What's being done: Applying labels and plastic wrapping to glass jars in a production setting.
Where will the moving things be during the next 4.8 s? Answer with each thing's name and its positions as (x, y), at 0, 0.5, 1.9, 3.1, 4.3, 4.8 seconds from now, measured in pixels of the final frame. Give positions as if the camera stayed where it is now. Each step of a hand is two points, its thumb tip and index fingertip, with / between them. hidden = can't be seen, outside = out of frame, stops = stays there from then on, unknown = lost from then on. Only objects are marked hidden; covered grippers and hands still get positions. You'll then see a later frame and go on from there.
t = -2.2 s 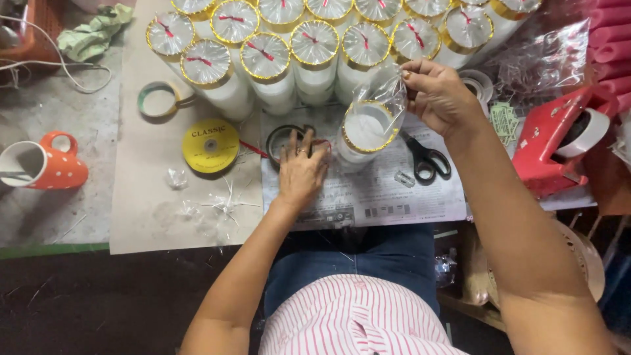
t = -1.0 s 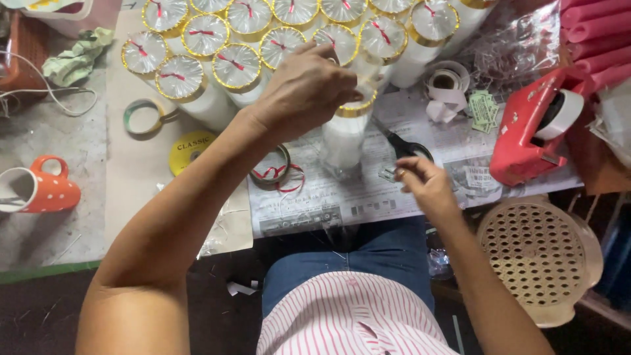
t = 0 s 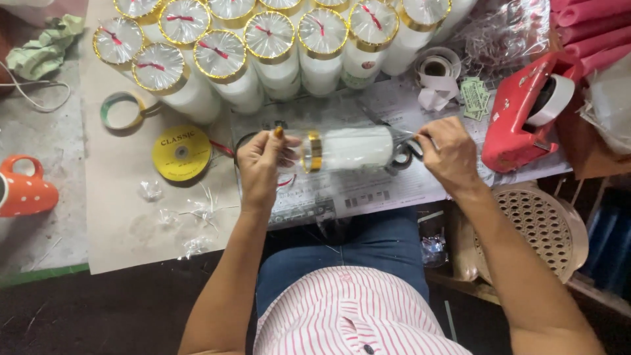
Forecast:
left hand: (277, 128)/(294, 139) (273, 133)/(273, 148) (331, 163)/(330, 114) (320, 147)/(316, 150) (323, 150)/(313, 155) (318, 149)/(334, 148)
right hand: (419, 137)/(421, 138) (423, 133)/(428, 132) (417, 139)/(421, 135) (390, 141)/(388, 135) (394, 145)/(399, 144) (408, 137)/(410, 144)

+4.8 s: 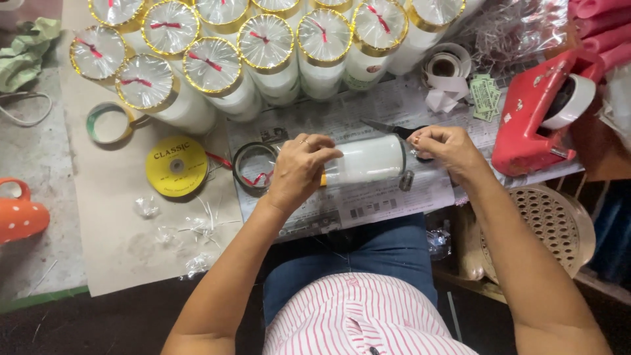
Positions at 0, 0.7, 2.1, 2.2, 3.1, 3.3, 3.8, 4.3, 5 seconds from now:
white candle jar with gold rim in clear plastic sleeve: (363, 161) (363, 162) (358, 157) (360, 157) (360, 158) (361, 157) (358, 156) (349, 166) (359, 160)
left hand: (320, 159)/(337, 158) (325, 188)/(336, 154) (323, 186)/(331, 151) (325, 187)/(331, 153) (324, 185)/(329, 153) (326, 185)/(328, 153) (327, 187)/(328, 151) (330, 191)/(318, 151) (376, 144)/(357, 139)
right hand: (415, 142)/(417, 149) (569, 153)/(566, 154) (381, 140)/(387, 130) (381, 131)/(389, 114) (560, 146)/(561, 145) (583, 152)/(584, 152) (446, 162)/(445, 157) (328, 159)/(335, 147) (359, 173)/(365, 181)

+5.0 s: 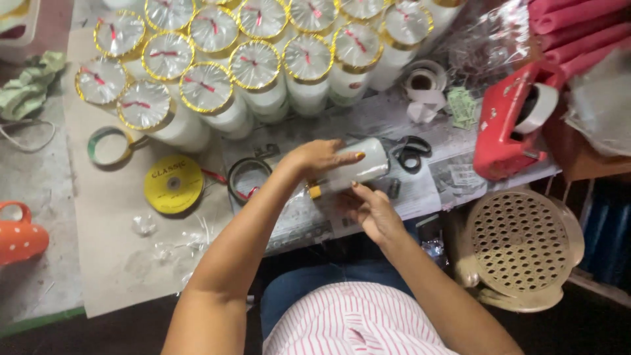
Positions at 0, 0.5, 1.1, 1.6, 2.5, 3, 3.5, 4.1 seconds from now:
white candle jar with gold rim in clear plastic sleeve: (349, 168) (357, 139) (338, 154) (341, 158) stops
left hand: (364, 151)/(346, 149) (348, 171)/(332, 124) (339, 140)/(337, 116) (332, 151)/(343, 140) (350, 159)/(345, 142) (349, 153)/(340, 144) (346, 151)/(342, 145) (335, 154)/(338, 149)
right hand: (349, 179)/(356, 187) (342, 180)/(367, 136) (340, 175)/(341, 155) (345, 164)/(338, 157) (532, 136)/(532, 138) (512, 170)/(515, 176) (365, 165)/(371, 157) (342, 141)/(349, 121)

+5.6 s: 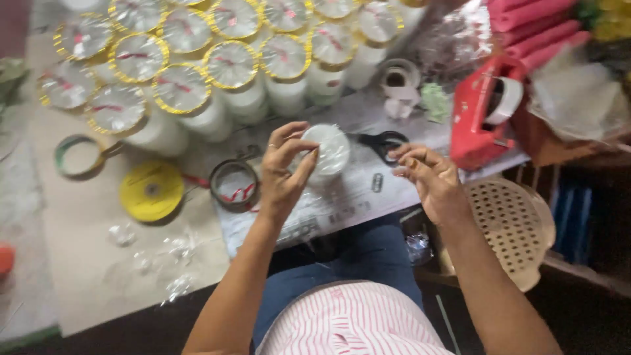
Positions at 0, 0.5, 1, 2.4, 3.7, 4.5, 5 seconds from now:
left hand: (316, 152)/(317, 145) (298, 190)/(297, 177) (294, 162)/(349, 173) (329, 179)/(311, 117) (335, 160)/(315, 101) (260, 197)/(255, 179) (267, 201)/(262, 177)
right hand: (410, 160)/(403, 162) (323, 159)/(324, 143) (306, 120)/(305, 131) (353, 158)/(317, 139) (346, 175)/(330, 109) outside outside/(507, 3)

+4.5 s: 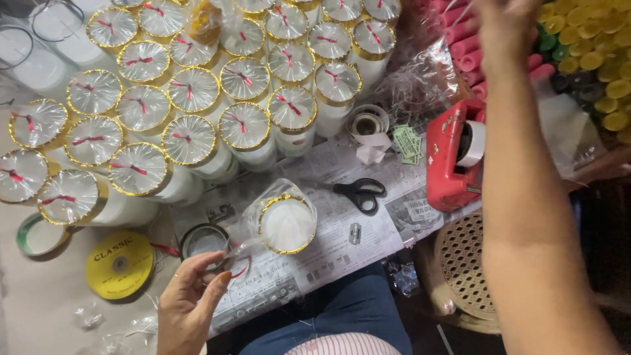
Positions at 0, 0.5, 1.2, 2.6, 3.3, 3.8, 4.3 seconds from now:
white candle jar with gold rim in clear plastic sleeve: (287, 225) (287, 225) (287, 225) (287, 225) (287, 225) (287, 225) (289, 239)
short white string: hidden hidden (422, 105) (421, 234) (336, 190) (328, 182) (297, 184)
left hand: (226, 278)/(221, 257) (224, 299)/(218, 272) (421, 85)/(426, 85) (246, 300)/(181, 237) (297, 224)/(268, 205) (274, 280)/(235, 190) (295, 218)/(291, 215)
right hand: outside (467, 61)/(454, 74) (417, 101)/(415, 101) (417, 193)/(404, 196) (318, 252)/(314, 194) (318, 250)/(307, 185) (297, 237)/(291, 217)

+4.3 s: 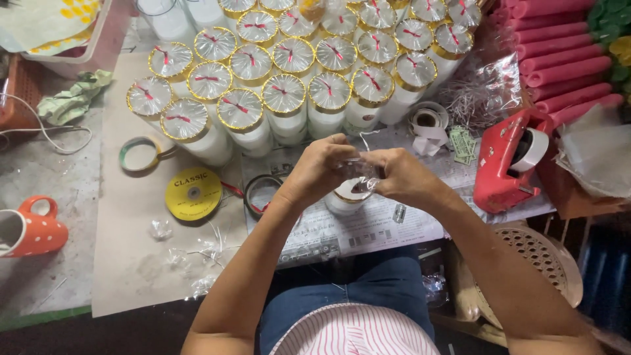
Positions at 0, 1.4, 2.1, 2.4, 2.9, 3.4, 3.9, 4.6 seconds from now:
white candle jar with gold rim in clear plastic sleeve: (350, 190) (358, 189) (359, 186) (361, 187) (359, 183) (359, 181) (363, 184) (451, 271)
short white string: (367, 144) (382, 135) (370, 162) (376, 155) (366, 158) (375, 169) (330, 146) (437, 204)
left hand: (359, 173)/(358, 168) (368, 175)/(368, 177) (368, 169)/(366, 178) (371, 171)/(368, 178) (367, 171)/(360, 176) (365, 169)/(365, 175) (373, 164)/(368, 172) (432, 219)/(451, 224)
right hand: (358, 190)/(355, 173) (372, 174)/(371, 173) (364, 154)/(386, 180) (393, 160)/(387, 161) (367, 160)/(361, 158) (384, 169)/(377, 174) (376, 208)/(376, 220) (423, 192)/(415, 191)

